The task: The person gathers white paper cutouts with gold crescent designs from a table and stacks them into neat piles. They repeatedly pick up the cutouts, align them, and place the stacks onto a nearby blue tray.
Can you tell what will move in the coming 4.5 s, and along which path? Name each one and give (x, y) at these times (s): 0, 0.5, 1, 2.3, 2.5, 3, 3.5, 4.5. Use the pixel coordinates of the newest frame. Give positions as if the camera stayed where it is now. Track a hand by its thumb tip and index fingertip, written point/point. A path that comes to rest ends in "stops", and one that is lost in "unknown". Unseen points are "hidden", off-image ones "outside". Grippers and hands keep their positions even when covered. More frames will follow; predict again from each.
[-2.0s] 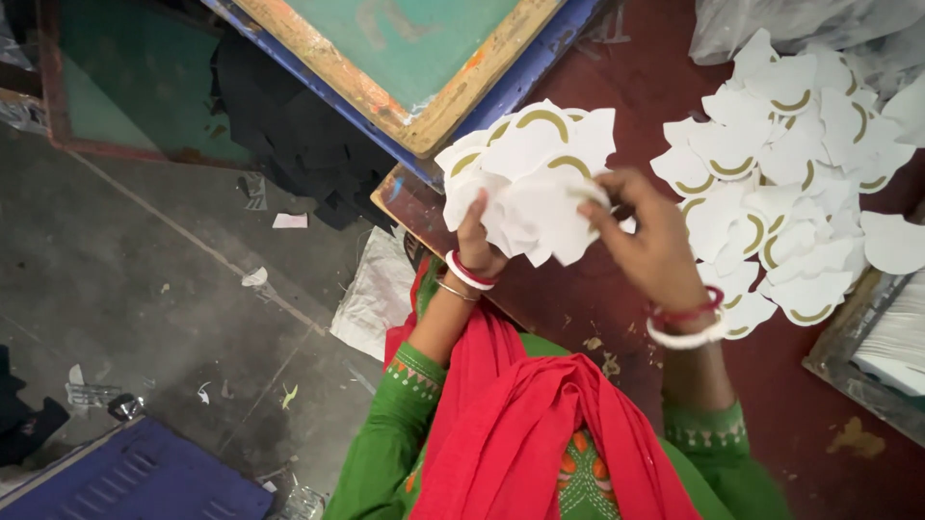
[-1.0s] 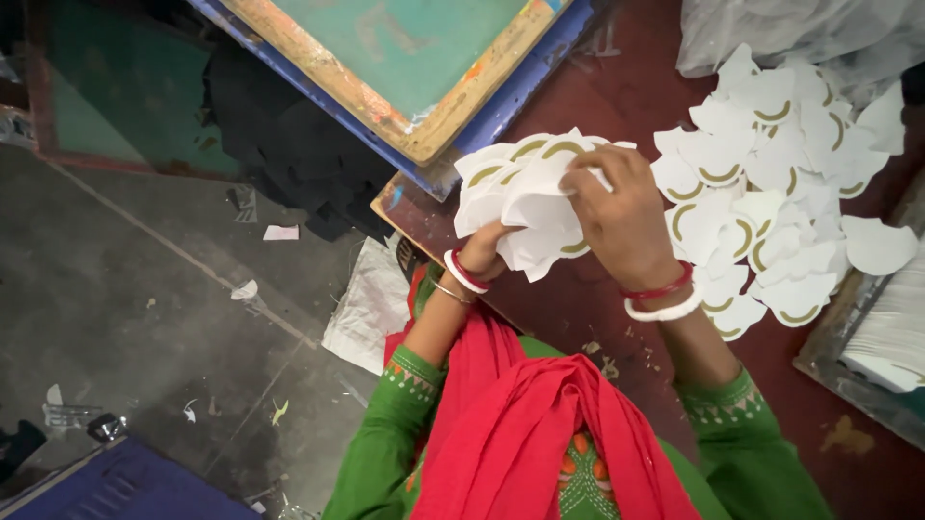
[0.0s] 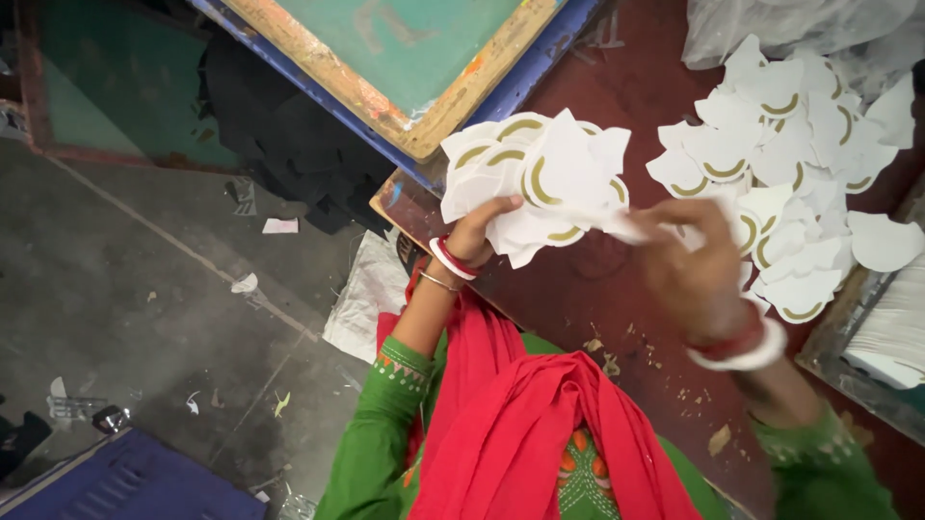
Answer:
bunch of white cutouts with gold crescents: (532, 181) (494, 164) (510, 190) (516, 191) (536, 200) (518, 175) (538, 166) (505, 146)
left hand: (515, 201)/(533, 191) (483, 188)/(497, 170) (513, 207)/(529, 195) (504, 207)/(525, 203) (514, 216)/(533, 213) (505, 197)/(520, 178) (532, 198)/(534, 170) (475, 173)/(512, 154)
right hand: (643, 228)/(635, 214) (613, 200)/(600, 180) (563, 189)/(529, 168) (653, 224)/(656, 203) (604, 211)/(613, 186) (684, 172)/(710, 162) (598, 193)/(594, 180) (663, 189)/(692, 162)

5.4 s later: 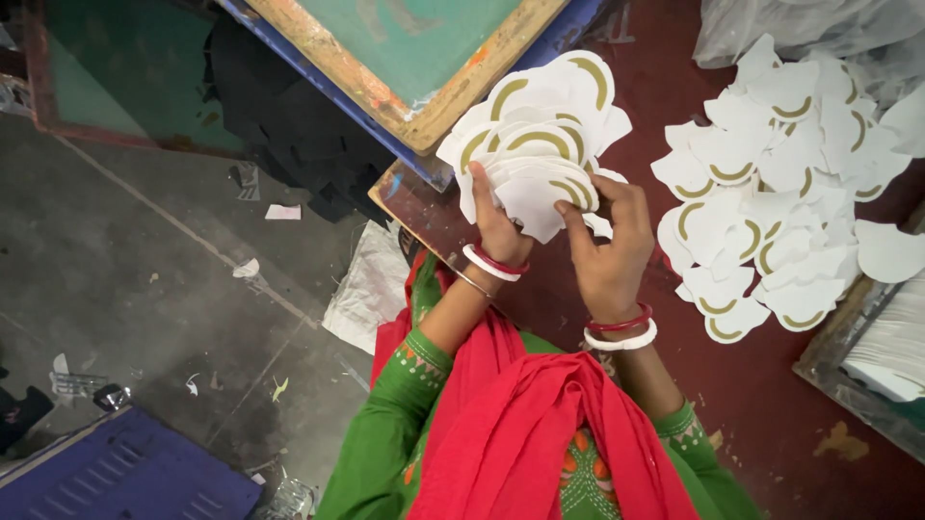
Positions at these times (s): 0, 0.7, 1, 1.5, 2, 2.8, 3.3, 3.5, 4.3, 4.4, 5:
bunch of white cutouts with gold crescents: (535, 147) (535, 149) (538, 147) (536, 154) (545, 157) (538, 153) (538, 148) (536, 147) (534, 142) (553, 166) (557, 172)
left hand: (471, 166)/(539, 151) (483, 165)/(534, 152) (491, 169)/(531, 160) (480, 154)/(532, 143) (498, 165)/(547, 154) (445, 167)/(516, 136) (467, 159)/(529, 136) (456, 158)/(521, 131) (456, 154)/(533, 129) (459, 160)/(541, 134) (472, 160)/(537, 142)
right hand: (561, 206)/(590, 181) (566, 217)/(584, 200) (571, 221)/(577, 199) (568, 244)/(564, 215) (571, 203)/(575, 169) (540, 234)/(562, 176) (562, 224)/(576, 190) (545, 291)/(542, 262) (566, 272)/(576, 233) (564, 254)/(572, 215) (591, 262)/(560, 228)

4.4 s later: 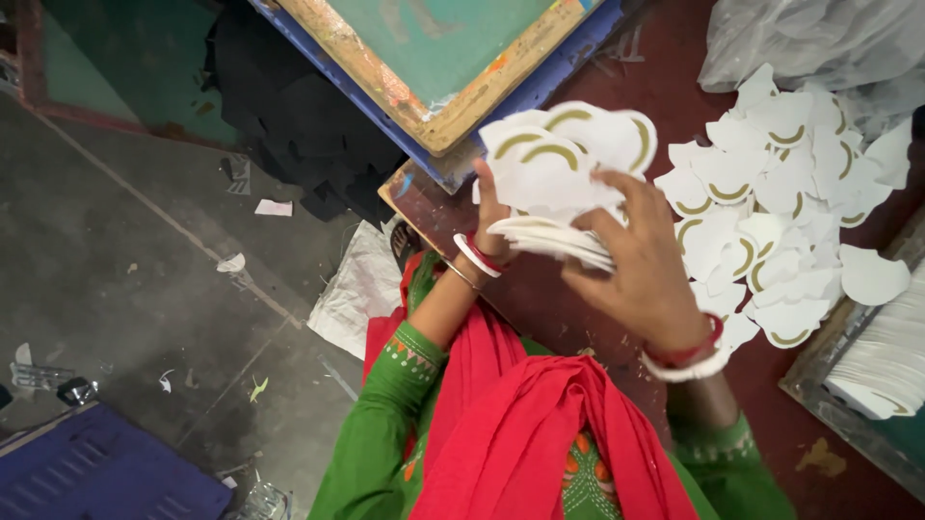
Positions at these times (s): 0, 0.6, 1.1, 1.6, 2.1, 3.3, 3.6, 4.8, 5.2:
bunch of white cutouts with gold crescents: (564, 173) (565, 179) (583, 172) (571, 182) (578, 184) (570, 174) (570, 171) (577, 196) (563, 177)
left hand: (470, 160)/(552, 141) (480, 161)/(545, 149) (530, 151)/(578, 161) (501, 158)/(569, 161) (484, 167)/(569, 183) (511, 172)/(565, 167) (511, 165)/(562, 158) (552, 198)/(553, 226) (510, 167)/(551, 170)
right hand: (570, 261)/(581, 222) (594, 271)/(567, 234) (564, 242)/(559, 216) (613, 256)/(573, 195) (588, 246)/(576, 221) (571, 225)/(600, 192) (567, 226)/(602, 201) (638, 242)/(591, 205) (670, 265)/(642, 216)

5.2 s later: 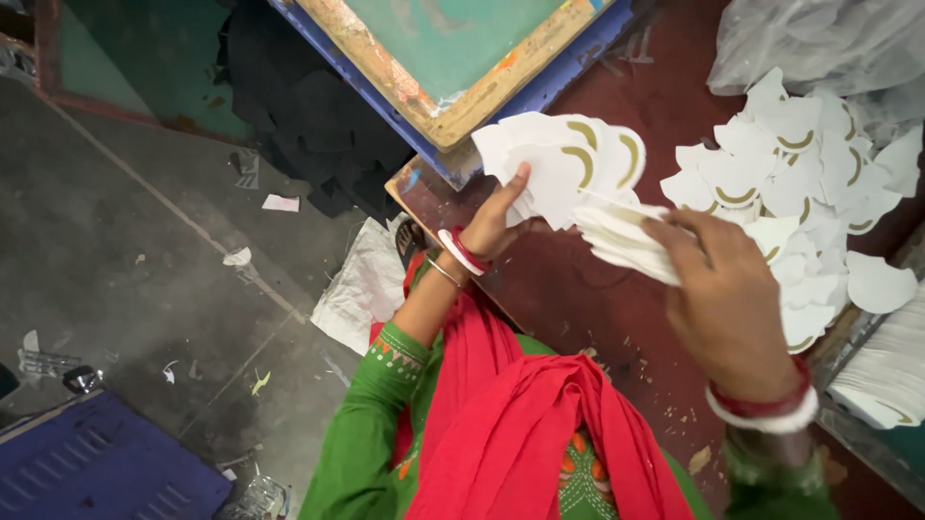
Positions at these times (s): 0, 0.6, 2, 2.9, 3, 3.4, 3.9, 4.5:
bunch of white cutouts with gold crescents: (571, 181) (579, 207) (554, 208) (606, 186) (610, 182) (496, 158) (523, 176) (562, 176)
left hand: (518, 169)/(558, 173) (524, 182)/(581, 190) (507, 168)/(546, 158) (529, 157)/(550, 149) (520, 154)/(542, 147) (477, 159)/(509, 148) (511, 168)/(544, 160) (527, 159)/(585, 155)
right hand: (676, 273)/(651, 222) (586, 243)/(612, 195) (591, 277)/(608, 232) (700, 227)/(695, 179) (718, 225)/(713, 183) (694, 229)/(693, 188) (615, 199)/(622, 144) (587, 190)/(611, 170)

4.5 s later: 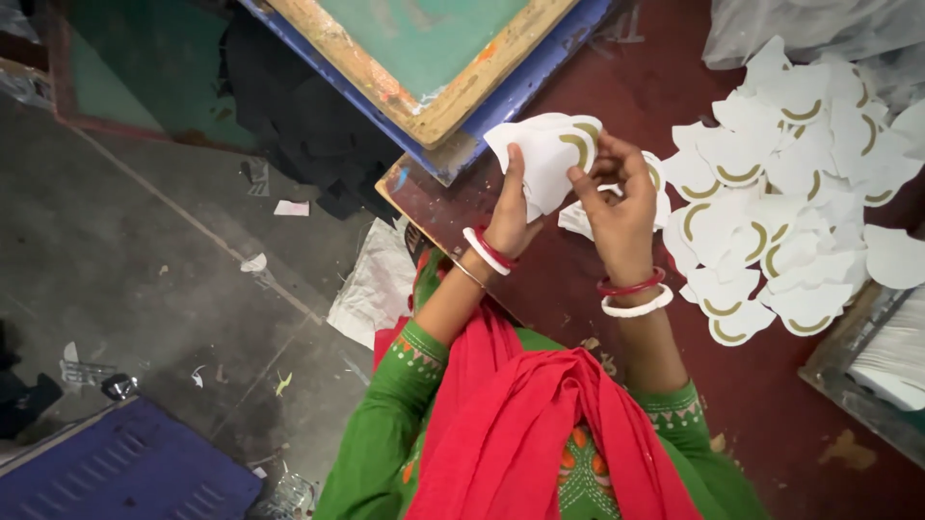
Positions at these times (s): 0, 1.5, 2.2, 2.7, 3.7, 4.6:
bunch of white cutouts with gold crescents: (546, 159) (643, 188) (644, 203) (681, 213) (651, 205) (658, 187)
left hand: (509, 145)/(569, 135) (580, 161)/(572, 122) (599, 210)/(597, 165) (601, 231)/(635, 170) (584, 235)/(611, 153) (618, 234)/(609, 103)
right hand: (571, 170)/(594, 147) (668, 175)/(674, 161) (619, 217)/(637, 175) (619, 230)/(660, 180) (593, 228)/(623, 187) (588, 217)/(634, 161)

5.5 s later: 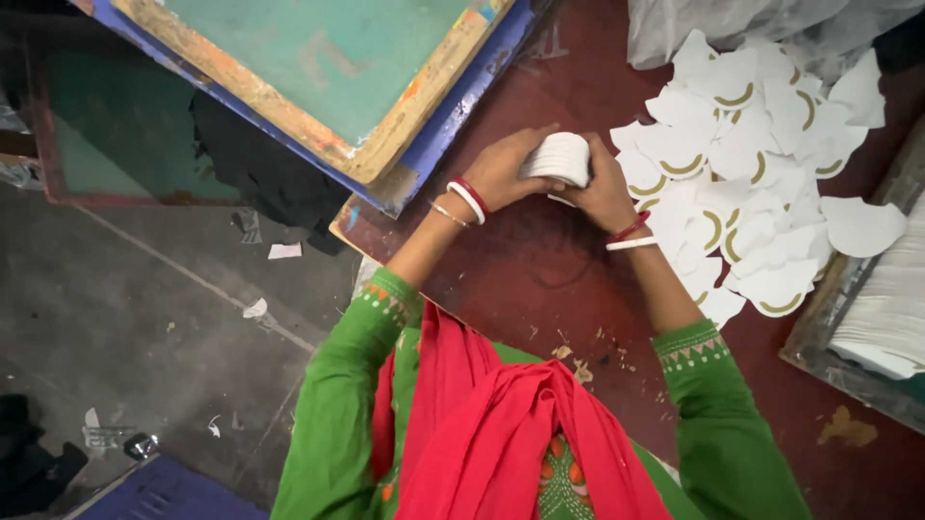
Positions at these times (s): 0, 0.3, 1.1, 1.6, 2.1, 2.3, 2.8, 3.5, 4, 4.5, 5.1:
bunch of white cutouts with gold crescents: (558, 160) (544, 178) (498, 145) outside outside outside outside stops
loose handful of white cutouts with gold crescents: hidden hidden hidden hidden hidden hidden hidden (721, 138) (726, 146) (737, 156) (847, 223)
small bunch of white cutouts: hidden hidden hidden hidden hidden hidden hidden (670, 145) (662, 141) (655, 149) (565, 157)
left hand: (556, 189)/(557, 119) (539, 200)/(536, 121) (480, 177)/(473, 101) (278, 208)/(226, 171) (264, 196)/(220, 158) (267, 181)/(223, 138) (469, 190)/(479, 137) (662, 187)/(662, 132) (644, 164)/(632, 122) (666, 141)/(647, 125) (562, 175)/(559, 154)
right hand: (547, 187)/(571, 147) (536, 195)/(562, 144) (514, 171)/(513, 110) outside outside outside (712, 134)/(725, 122) (780, 142)/(807, 129) (763, 175)/(783, 166) (769, 185)/(776, 189) (858, 238)/(879, 226)

